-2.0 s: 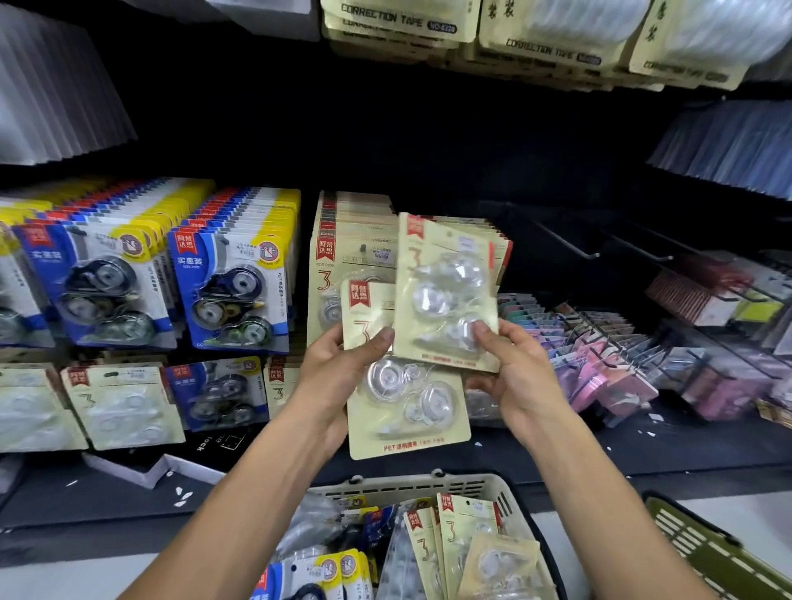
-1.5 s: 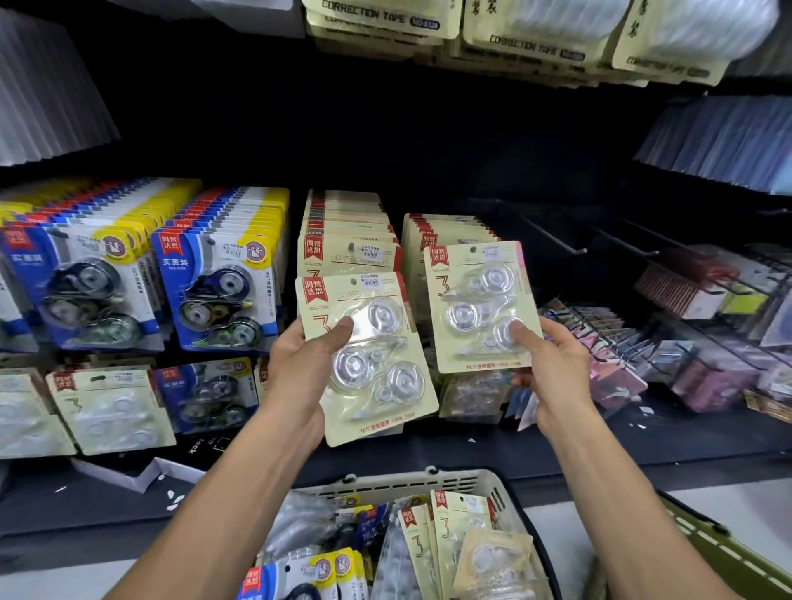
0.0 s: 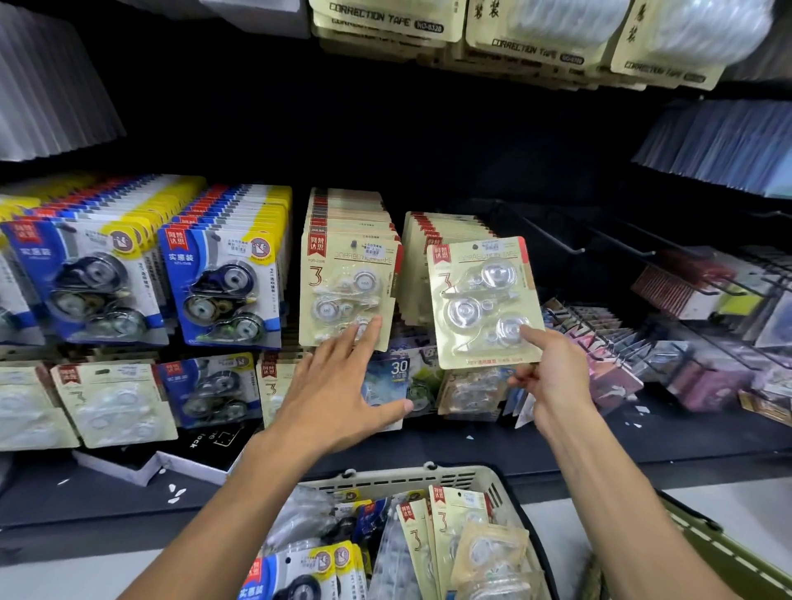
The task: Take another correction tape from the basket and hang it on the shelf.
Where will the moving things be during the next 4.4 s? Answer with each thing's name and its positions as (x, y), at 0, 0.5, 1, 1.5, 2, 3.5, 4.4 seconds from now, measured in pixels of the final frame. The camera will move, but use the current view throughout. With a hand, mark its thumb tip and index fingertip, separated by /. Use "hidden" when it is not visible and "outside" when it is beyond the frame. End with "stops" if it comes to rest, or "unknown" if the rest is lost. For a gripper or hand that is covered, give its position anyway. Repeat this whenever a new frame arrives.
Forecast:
cream correction tape pack with red label: (484, 303) (464, 292) (457, 281) (457, 281) (457, 281) hidden hidden
cream correction tape pack with red label: (458, 525) (458, 525) (458, 525) (458, 525) (470, 501) (479, 301) (472, 283)
cream correction tape pack with red label: (428, 542) (428, 542) (428, 542) (428, 542) (445, 504) (365, 323) (390, 310)
cream correction tape pack with red label: (415, 548) (415, 548) (415, 548) (415, 548) (433, 505) (302, 310) (320, 294)
left hand: (411, 398)/(378, 306) (416, 422)/(384, 332) (405, 529)/(384, 486) (461, 549)/(423, 540) (475, 550)/(442, 519) (358, 329)/(346, 313) (372, 312)/(361, 301)
right hand: (518, 334)/(524, 328) (484, 339)/(492, 340) (477, 493)/(452, 474) (511, 531)/(494, 547) (516, 510)/(499, 528) (512, 318)/(524, 312) (424, 348)/(431, 343)

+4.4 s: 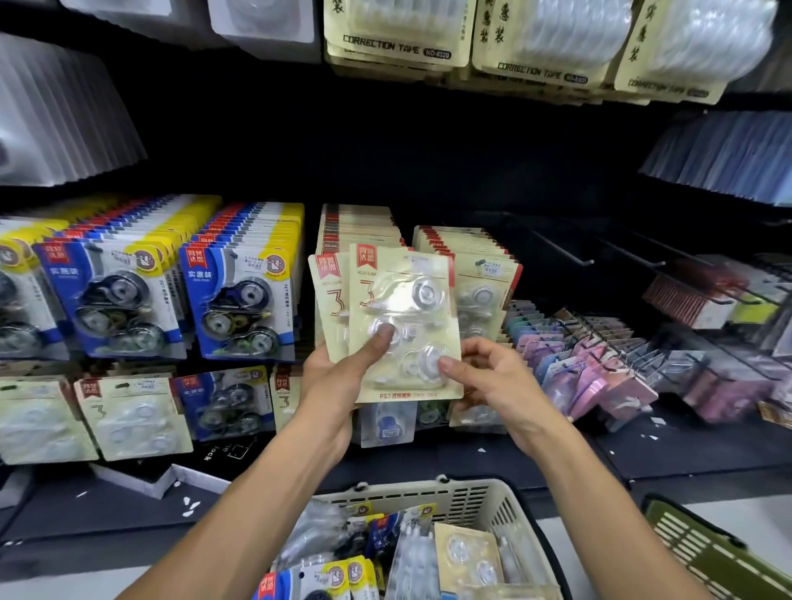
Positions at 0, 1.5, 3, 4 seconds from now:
cream correction tape pack with red label: (403, 324) (482, 300) hidden hidden
cream correction tape pack with red label: (334, 309) (392, 327) (468, 292) (468, 292)
bunch of blue correction tape packs: (319, 584) (319, 584) (319, 584) outside
left hand: (386, 326)/(374, 315) (379, 313)/(384, 314) (387, 385)/(361, 325) (329, 586)/(331, 520)
right hand: (437, 361)/(443, 356) (443, 361)/(443, 350) (472, 346)/(489, 354) outside

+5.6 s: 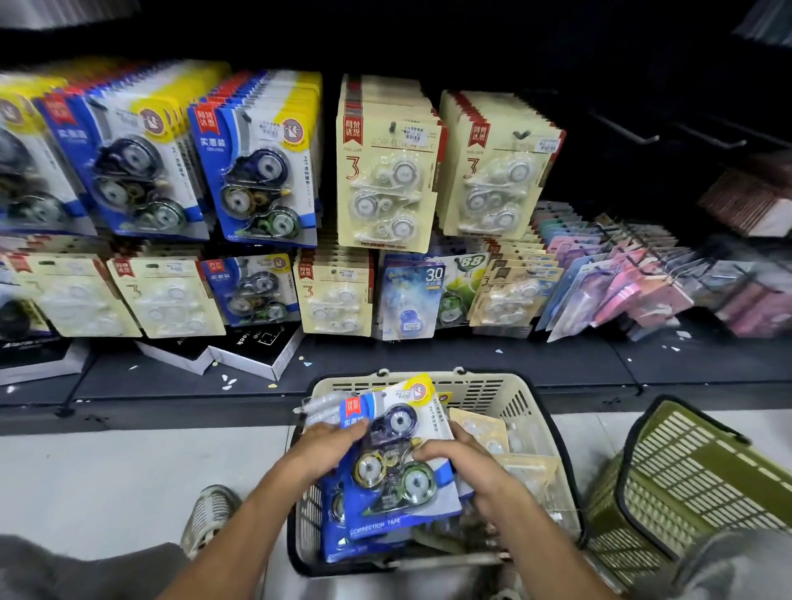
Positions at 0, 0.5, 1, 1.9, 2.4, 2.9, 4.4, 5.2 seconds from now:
bunch of blue correction tape packs: (394, 460) (460, 391) (418, 457) (380, 485) (442, 419) (407, 498) (427, 408) (376, 463)
tan correction tape pack with blue corner: (526, 476) (526, 476) (526, 476) (526, 476) (526, 476) (526, 476) (526, 476) (509, 459)
left hand: (372, 418)/(355, 440) (360, 361)/(373, 376) (393, 427)/(384, 431) (340, 449)/(334, 407) (354, 418)/(352, 425) (327, 427)/(311, 403) (427, 414)/(392, 380) (394, 448)/(391, 389)
right hand: (413, 461)/(415, 429) (477, 400)/(470, 394) (437, 459)/(427, 462) (388, 496)/(407, 476) (450, 439)/(449, 423) (422, 493)/(416, 497) (440, 416)/(432, 409) (512, 462)/(503, 439)

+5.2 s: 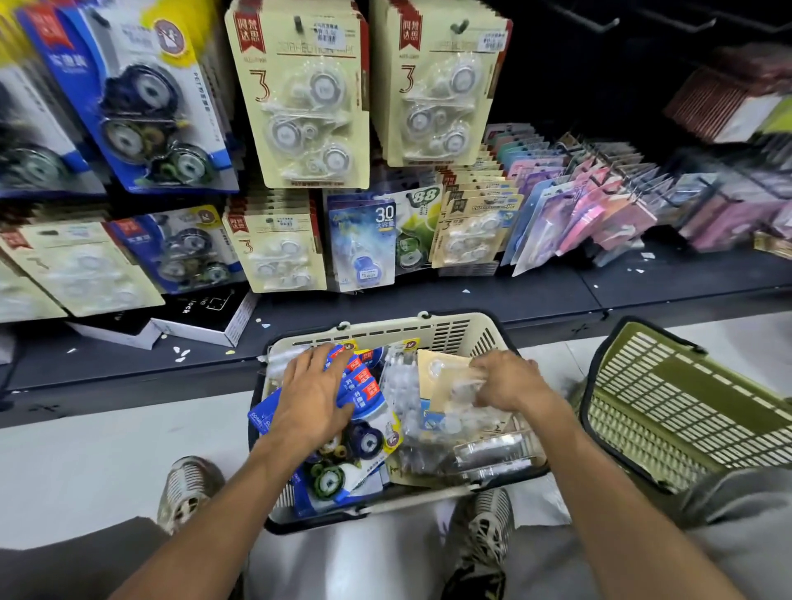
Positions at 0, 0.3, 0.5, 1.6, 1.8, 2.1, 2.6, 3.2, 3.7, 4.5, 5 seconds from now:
tan correction tape pack with blue corner: (473, 396) (438, 350) (425, 340) (374, 354) (374, 345) (357, 361) (342, 342) (330, 336) (400, 343) (344, 330) (338, 299)
tan correction tape pack with blue corner: hidden (474, 437) (474, 437) (452, 351) (429, 354) (388, 347) (377, 350) (371, 348) (425, 344) (354, 330) (350, 291)
tan correction tape pack with blue corner: (443, 386) (443, 386) (443, 386) (443, 386) (443, 386) (459, 383) (451, 384) (459, 364) (490, 378) (398, 335) (398, 272)
left hand: (356, 399)/(348, 341) (402, 360)/(368, 328) (400, 361)/(387, 343) (370, 346)/(366, 338) (356, 322)/(383, 329) (386, 357)/(371, 343) (375, 366)/(358, 346) (367, 363)/(354, 346) (418, 372)/(416, 343) (377, 348)/(359, 325) (377, 299)/(358, 277)
right hand: (477, 398)/(469, 377) (462, 347)/(460, 337) (446, 360)/(438, 353) (502, 366)/(494, 350) (456, 394)/(453, 376) (447, 403)/(447, 400) (439, 421)/(474, 412) (468, 396)/(469, 382) (446, 348)/(456, 338) (431, 427)/(429, 423) (420, 316)/(417, 320)

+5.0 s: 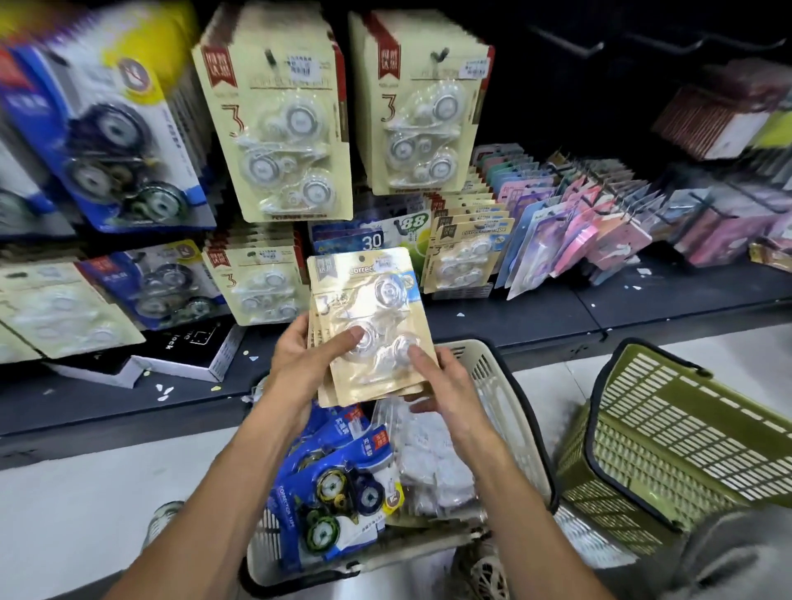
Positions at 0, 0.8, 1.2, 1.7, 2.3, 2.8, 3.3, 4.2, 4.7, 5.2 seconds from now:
tan correction tape pack with blue corner: (318, 340) (264, 168) (197, 162) (209, 151) (218, 143) (224, 134) (249, 149) (293, 153) (282, 153) (295, 151)
tan correction tape pack with blue corner: (329, 334) (283, 146) (282, 154) (298, 141) (308, 130) (309, 117) (359, 119) (472, 124) (442, 119) (406, 87)
tan correction tape pack with blue corner: (374, 324) (331, 16) (450, 75) (445, 65) (420, 62) (417, 23) (417, 23) hidden hidden hidden
left hand: (362, 334)/(343, 311) (311, 183)/(308, 154) (262, 180)/(238, 148) (276, 171)/(251, 141) (286, 166)/(262, 130) (293, 160)/(270, 124) (264, 141)/(256, 125) (271, 136)/(268, 120) (255, 139)/(252, 121) (253, 152)/(264, 129)
right hand: (409, 350)/(407, 352) (432, 176)/(420, 188) (509, 155)/(513, 169) (498, 148)/(500, 164) (461, 134)/(485, 147) (429, 137)/(424, 159) (420, 169)/(421, 164) (525, 151)/(540, 128) (485, 170)/(492, 148) (346, 167)/(337, 181)

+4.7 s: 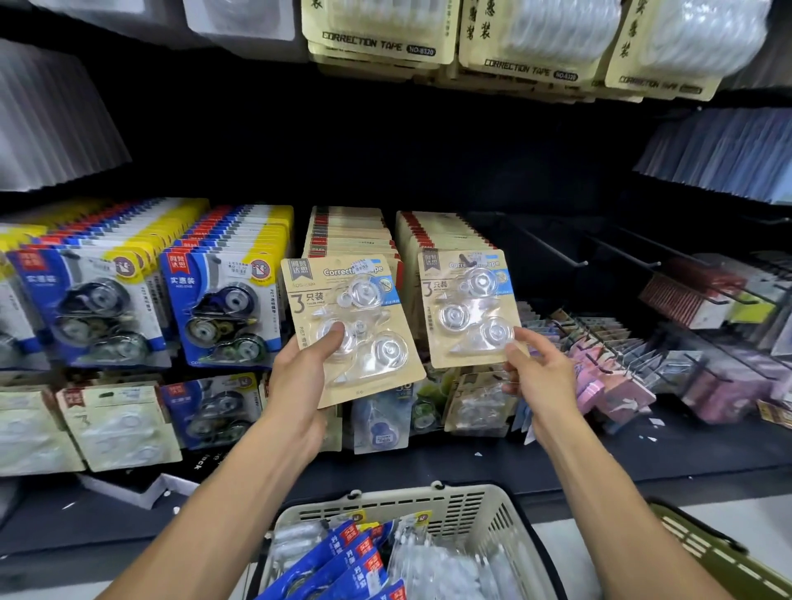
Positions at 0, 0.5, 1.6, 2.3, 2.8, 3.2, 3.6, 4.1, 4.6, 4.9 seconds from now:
bunch of blue correction tape packs: (332, 569) (332, 569) (332, 569) (332, 569) (332, 569) (332, 569) (332, 569) outside (336, 583) (333, 578)
tan correction tape pack with blue corner: (353, 328) (361, 328) (481, 320) (447, 338) stops
tan correction tape pack with blue corner: (470, 308) (451, 301) hidden hidden hidden hidden hidden hidden hidden hidden
bunch of clear white blister packs: (436, 569) (436, 569) (436, 569) (436, 569) (436, 569) outside outside stops
left hand: (344, 328)/(341, 313) (340, 335)/(347, 317) (411, 370)/(372, 321) (364, 596)/(356, 530) outside/(354, 559) outside/(353, 558) outside/(329, 534) outside/(328, 537) outside/(318, 512) (351, 594)/(319, 509)
right hand: (504, 346)/(509, 329) (406, 352)/(394, 355) (509, 345)/(516, 356) (429, 499)/(429, 485) (455, 562)/(435, 526) (401, 542)/(385, 511) (426, 534)/(414, 529) outside outside outside

